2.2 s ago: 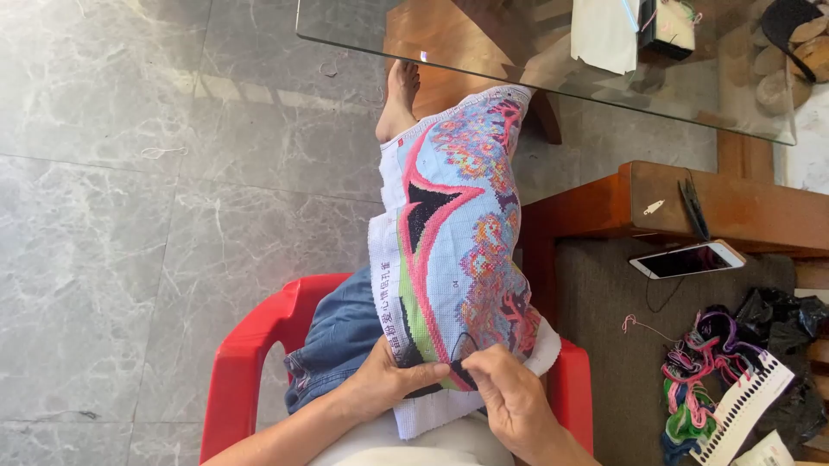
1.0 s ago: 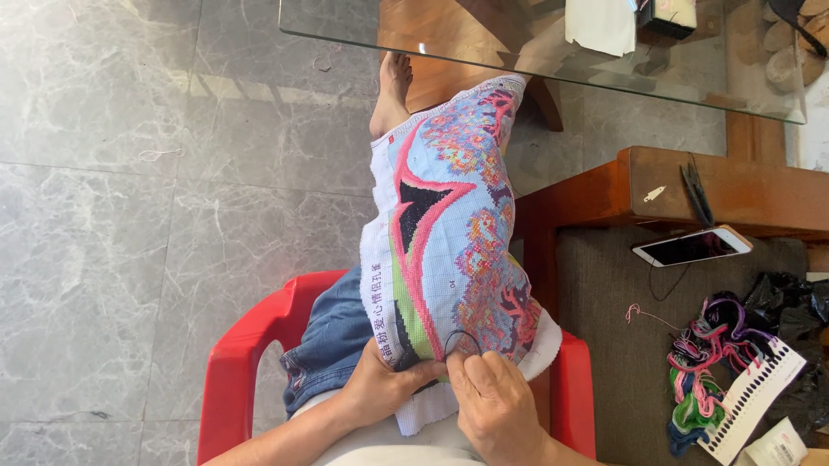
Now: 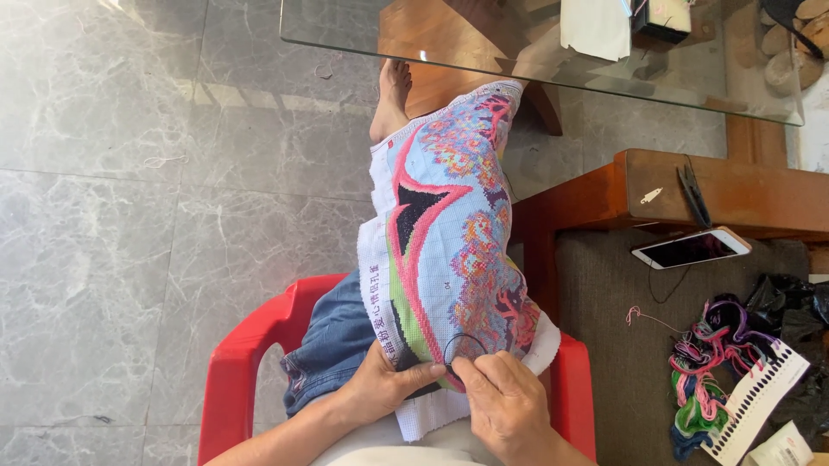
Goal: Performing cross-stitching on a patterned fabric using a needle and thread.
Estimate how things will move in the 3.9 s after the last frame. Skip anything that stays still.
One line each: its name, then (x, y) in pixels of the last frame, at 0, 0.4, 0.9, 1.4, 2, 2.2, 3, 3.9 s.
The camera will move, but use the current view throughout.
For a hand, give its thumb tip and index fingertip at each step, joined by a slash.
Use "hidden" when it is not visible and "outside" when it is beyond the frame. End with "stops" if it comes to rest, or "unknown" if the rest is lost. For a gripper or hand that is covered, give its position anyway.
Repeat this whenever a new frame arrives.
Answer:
patterned cross-stitch fabric: (446, 251) (446, 252) (448, 254) (446, 253) (449, 251) (450, 251) (451, 262) (450, 280)
needle with black thread: (452, 359) (456, 356) (456, 359) (457, 361) (451, 364) (450, 362) (462, 361) (496, 424)
left hand: (445, 367)/(452, 349) (448, 368)/(450, 356) (452, 370)/(457, 370) (447, 360)/(461, 361) (445, 357)/(455, 346) (445, 357)/(451, 333) (441, 357)/(457, 333) (452, 395)/(462, 361)
right hand: (471, 368)/(457, 361) (473, 373)/(457, 360) (468, 370)/(456, 371) (466, 362)/(458, 362) (459, 357)/(457, 368) (454, 358)/(451, 367) (460, 386)/(457, 377) outside

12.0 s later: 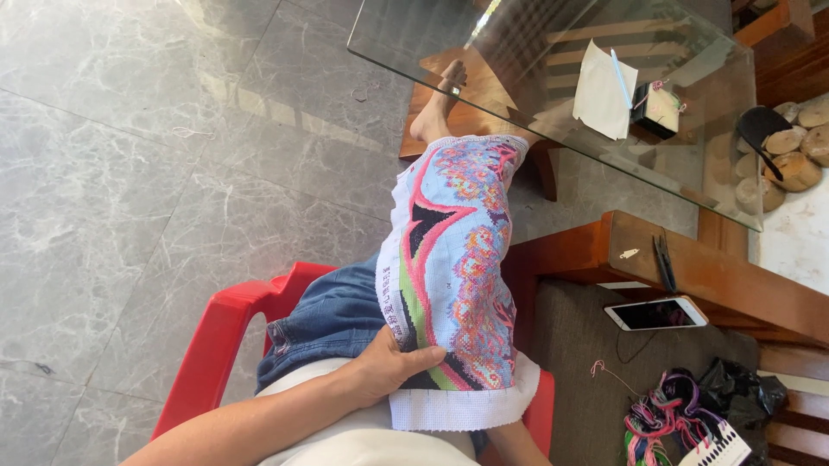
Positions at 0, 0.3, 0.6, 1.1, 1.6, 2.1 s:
needle with black thread: hidden hidden (481, 420) (463, 383) (488, 404) (455, 369)
left hand: (444, 351)/(449, 327) (443, 353)/(451, 327) (443, 355)/(450, 323) (447, 361)/(453, 334) (442, 360)/(451, 330) (443, 367)/(451, 345)

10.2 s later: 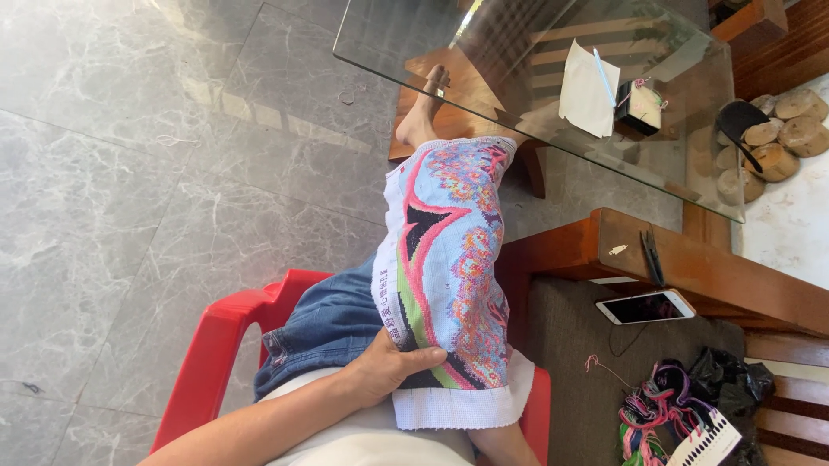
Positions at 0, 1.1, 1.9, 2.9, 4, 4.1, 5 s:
needle with black thread: hidden (482, 339) (499, 332) (452, 351) (451, 351) (450, 352) (451, 359)
right hand: outside/(433, 415) (518, 321)/(509, 322) (542, 310)/(544, 309) (461, 368)/(453, 356) stops

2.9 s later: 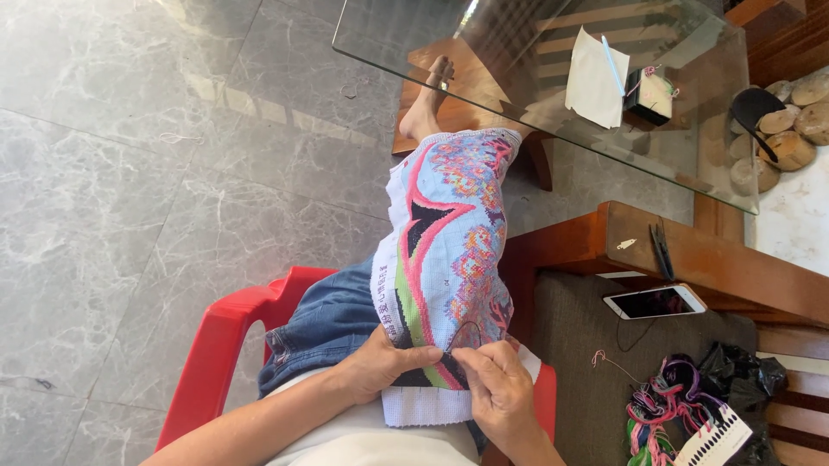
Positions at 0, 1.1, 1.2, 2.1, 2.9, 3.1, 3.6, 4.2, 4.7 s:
needle with black thread: (455, 346) (454, 345) (453, 346) (454, 353) (451, 373) (458, 396) (463, 364) (457, 360) (456, 360)
left hand: (441, 353)/(450, 328) (441, 353)/(448, 327) (441, 352)/(450, 332) (449, 354)/(458, 331) (457, 372)/(460, 337) (450, 367)/(456, 334) (449, 368)/(455, 338) (449, 369)/(452, 343) (445, 362)/(455, 341)
right hand: (464, 362)/(456, 350) (462, 359)/(455, 352) (462, 356)/(454, 351) (464, 359)/(459, 353) (451, 399)/(448, 393) (471, 427)/(465, 430) (475, 375)/(469, 365) (469, 369)/(464, 358) (467, 365)/(460, 361)

